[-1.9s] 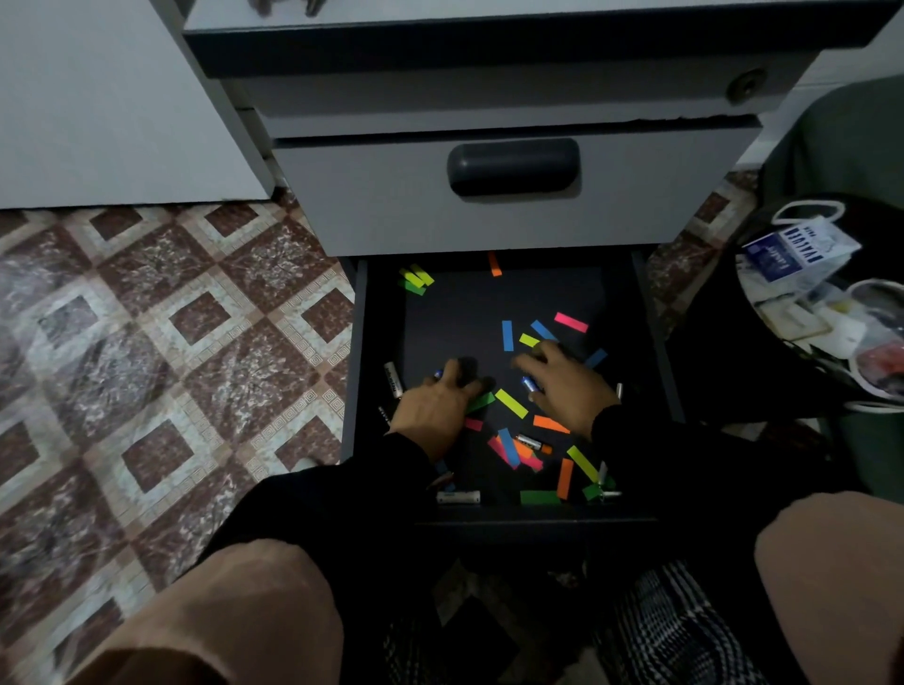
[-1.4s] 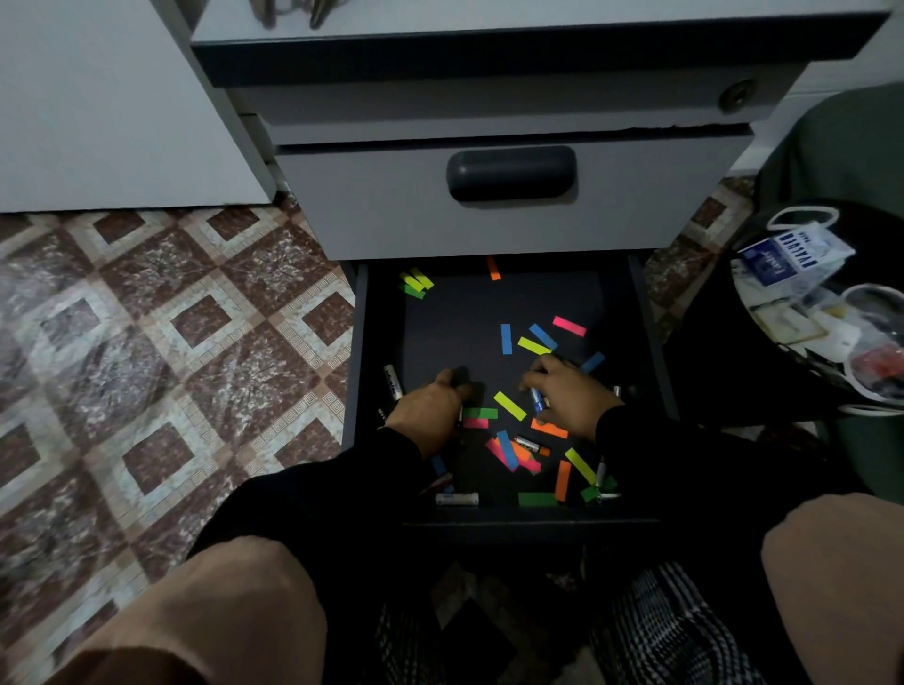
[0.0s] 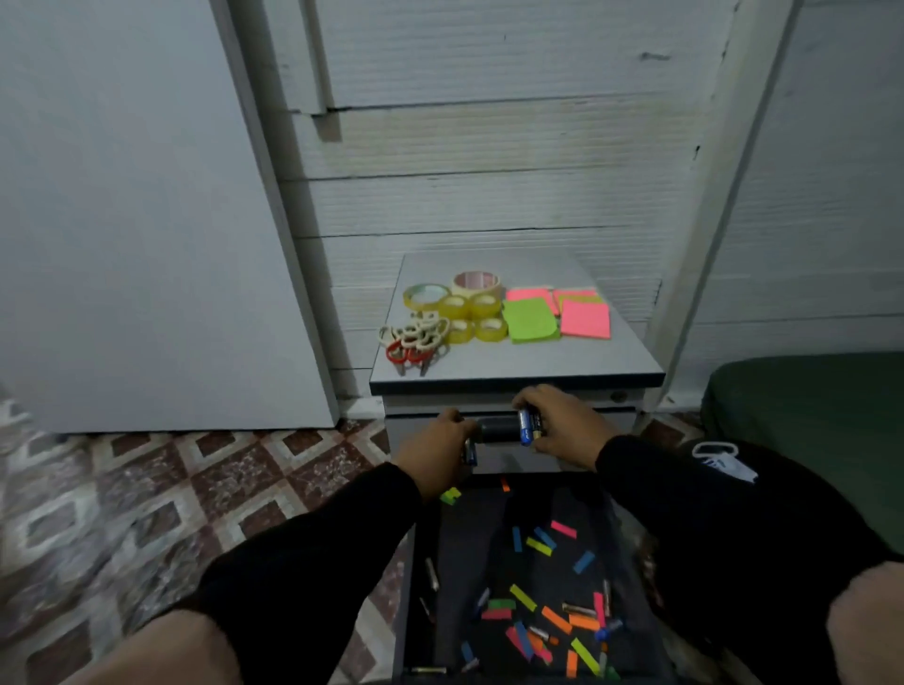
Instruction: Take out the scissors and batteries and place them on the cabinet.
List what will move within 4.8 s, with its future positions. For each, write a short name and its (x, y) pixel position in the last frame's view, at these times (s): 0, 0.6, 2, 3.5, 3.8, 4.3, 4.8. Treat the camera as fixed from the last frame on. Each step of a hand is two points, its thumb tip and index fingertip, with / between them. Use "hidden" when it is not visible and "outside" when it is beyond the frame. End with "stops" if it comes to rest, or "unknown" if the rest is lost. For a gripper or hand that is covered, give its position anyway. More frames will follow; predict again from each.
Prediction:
bunch of blue and dark batteries: (527, 425) (500, 353) (510, 340) stops
dark gold-tipped battery: (469, 452) (439, 413) (480, 354) (483, 341) stops
left hand: (466, 461)/(478, 430) (439, 419)/(451, 392) (477, 345)/(485, 334) (487, 354)/(491, 307) (483, 412)/(483, 356) (467, 553)/(467, 497) (456, 597)/(460, 562)
right hand: (532, 438)/(512, 403) (506, 365)/(490, 341) (511, 342)/(508, 328) (531, 354)/(533, 317) (547, 404)/(542, 363) (573, 538)/(566, 502) (603, 583)/(592, 567)

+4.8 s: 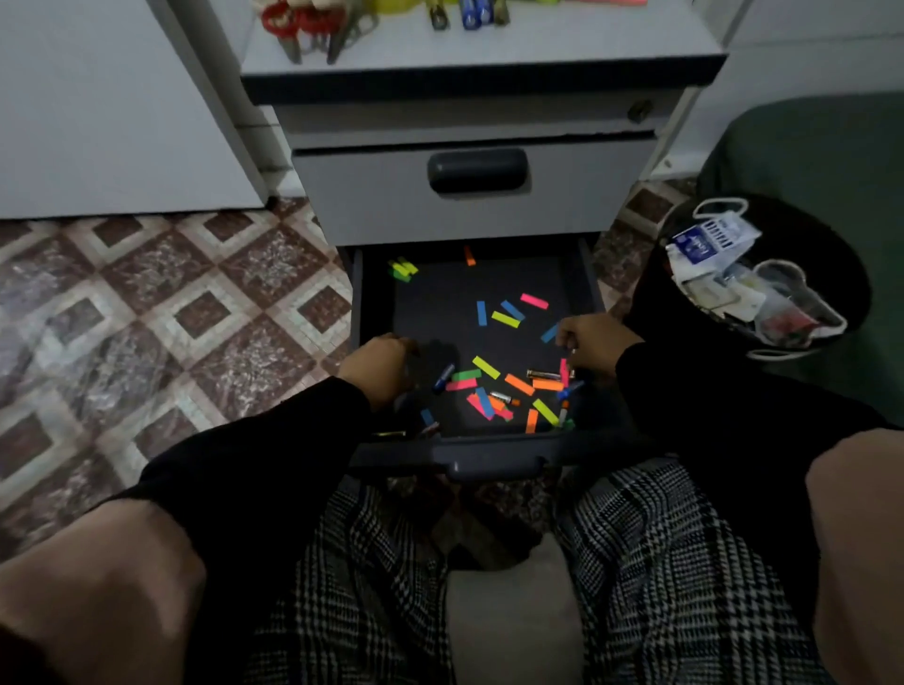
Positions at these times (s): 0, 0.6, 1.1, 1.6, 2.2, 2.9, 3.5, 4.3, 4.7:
bunch of gold and black batteries: (544, 374) (544, 374) (544, 374) (535, 385) (529, 372) (531, 376) (523, 366) (495, 195) (443, 47)
bunch of blue and silver batteries: (444, 377) (444, 377) (444, 377) (444, 377) (444, 377) (439, 372) (434, 368) (379, 228) (364, 175)
left hand: (413, 377)/(417, 343) (410, 372)/(412, 354) (388, 341)/(405, 329) (393, 354)/(403, 339) (415, 365)/(424, 347) (443, 381)/(463, 358) (429, 375)/(438, 340) (381, 250)/(390, 194) (366, 198)/(381, 137)
right hand: (576, 354)/(565, 340) (564, 351)/(561, 343) (555, 349)/(552, 331) (539, 360)/(538, 354) (529, 384)/(526, 355) (533, 374)/(525, 370) (528, 367)/(514, 359) (493, 216)/(468, 188) (445, 79)/(410, 32)

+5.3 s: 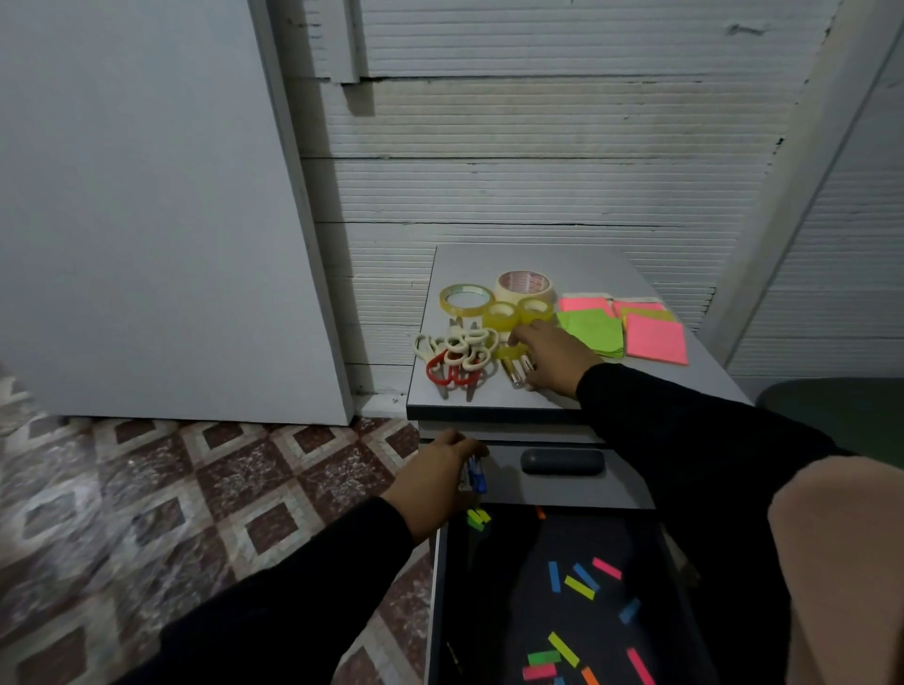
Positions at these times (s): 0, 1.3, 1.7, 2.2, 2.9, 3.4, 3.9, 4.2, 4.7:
bunch of gold and black batteries: (518, 369) (537, 367) stops
bunch of blue and silver batteries: (476, 475) (526, 374) (525, 373) (514, 368) stops
left hand: (480, 493)/(489, 444) (527, 377)/(532, 336) (525, 382)/(530, 339) (570, 504)/(561, 461) outside/(504, 635) outside outside/(482, 681) outside outside/(498, 680)
right hand: (527, 382)/(510, 340) (608, 383)/(611, 347) (610, 392)/(611, 355) (635, 485)/(625, 442) outside/(645, 661) outside outside outside outside

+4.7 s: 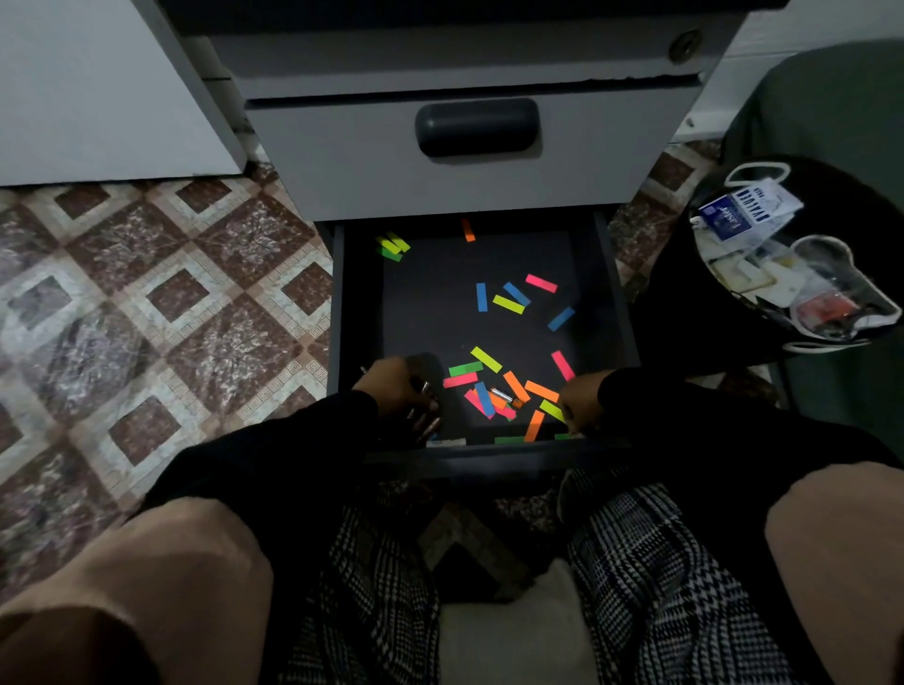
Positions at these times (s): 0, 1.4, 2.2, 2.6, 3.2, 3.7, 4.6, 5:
bunch of white and silver batteries: (446, 442) (451, 436) (487, 393) (487, 392) (483, 384) (485, 396) (495, 376) (524, 243)
bunch of copper and black batteries: (422, 400) hidden hidden hidden hidden hidden (411, 360) (403, 260)
left hand: (433, 401)/(419, 393) (415, 378)/(419, 342) (416, 388)/(427, 369) (413, 386)/(425, 359) (409, 378)/(420, 353) (411, 378)/(420, 357) (408, 345)/(415, 320) (408, 229)/(420, 189)
right hand: (575, 424)/(586, 429) (463, 429)/(464, 436) (495, 397)/(476, 379) (489, 401)/(469, 379) (481, 404)/(455, 352) (492, 394)/(458, 374) (504, 368)/(469, 347) (528, 242)/(480, 202)

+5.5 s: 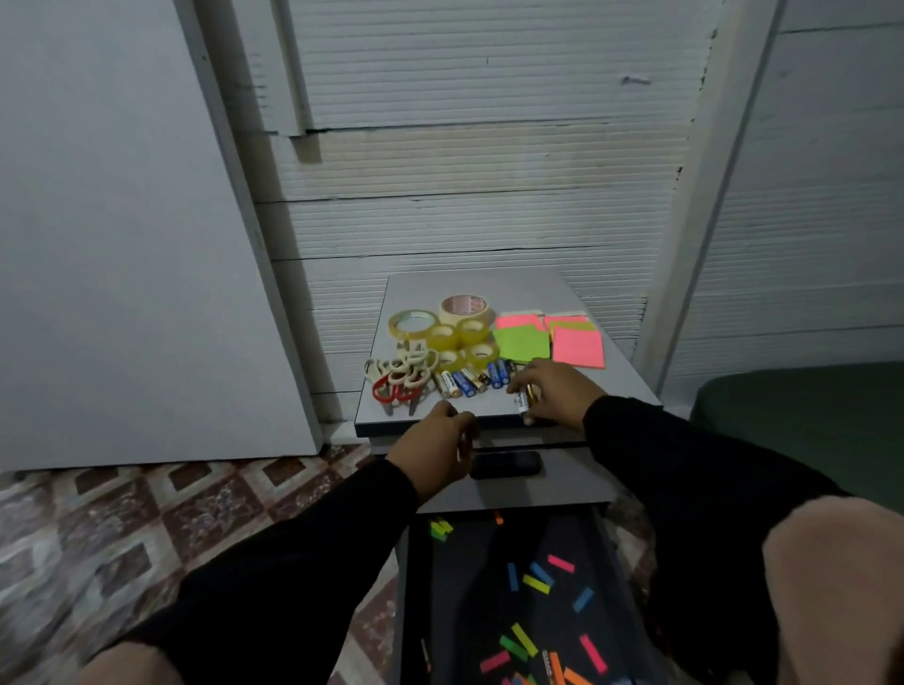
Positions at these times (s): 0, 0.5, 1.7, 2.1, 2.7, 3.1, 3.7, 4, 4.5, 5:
bunch of white and silver batteries: (523, 400) (505, 370) (510, 368) (499, 371) (483, 374) (473, 376) stops
bunch of copper and black batteries: (465, 445) (467, 423) (485, 365) (496, 371) stops
blue battery: (615, 683) (615, 683) (615, 683) (615, 683) (615, 683) (615, 683) (615, 683) outside outside outside
left hand: (467, 452)/(476, 423) (471, 430)/(479, 401) (486, 369)/(488, 348) (499, 382)/(493, 351) (496, 389)/(490, 355) (505, 477)/(494, 444) (473, 658)/(470, 621) (467, 678)/(460, 657) outside/(457, 683) outside/(464, 684)
right hand: (528, 418)/(509, 385) (510, 394)/(497, 349) (515, 368)/(511, 335) (520, 380)/(522, 345) (523, 383)/(527, 345) (549, 454)/(545, 409) (588, 636)/(573, 601) (605, 670)/(599, 666) (603, 674)/(605, 681) outside

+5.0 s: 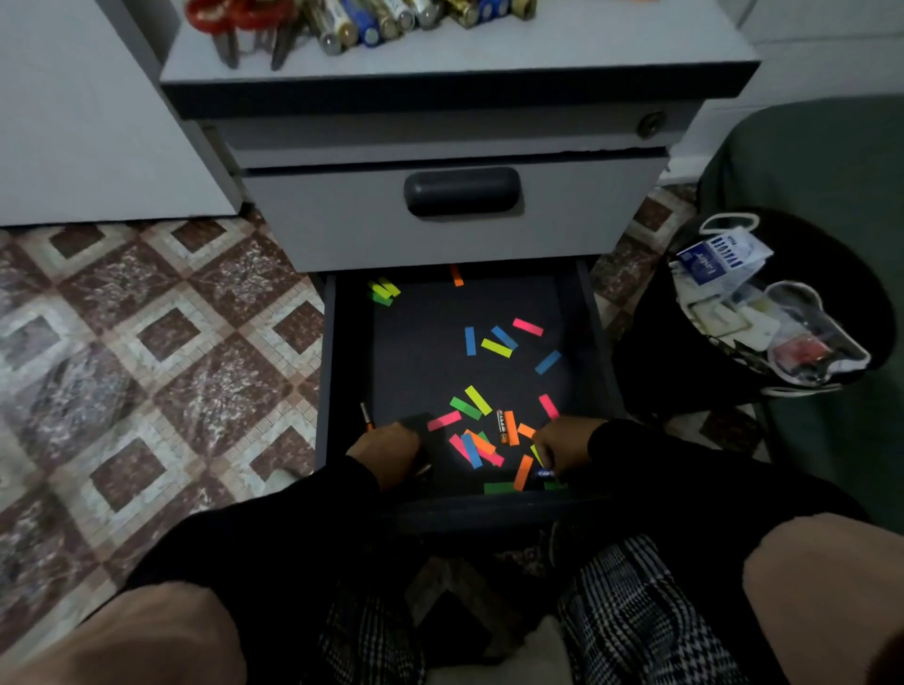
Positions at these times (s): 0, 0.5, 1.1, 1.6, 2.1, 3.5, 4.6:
orange and black battery: (422, 469) (431, 435) (439, 399) (414, 274) (382, 11) hidden outside
blue battery: (545, 473) (529, 447) (516, 381) (538, 265) outside outside outside
left hand: (422, 451)/(412, 440) (423, 442)/(417, 428) (445, 433)/(448, 392) (436, 310)/(409, 245) (414, 52)/outside outside (385, 403)/(389, 358)
right hand: (550, 462)/(563, 461) (539, 449)/(525, 442) (515, 402)/(504, 372) (535, 301)/(539, 269) (545, 46)/outside outside (548, 352)/(550, 350)

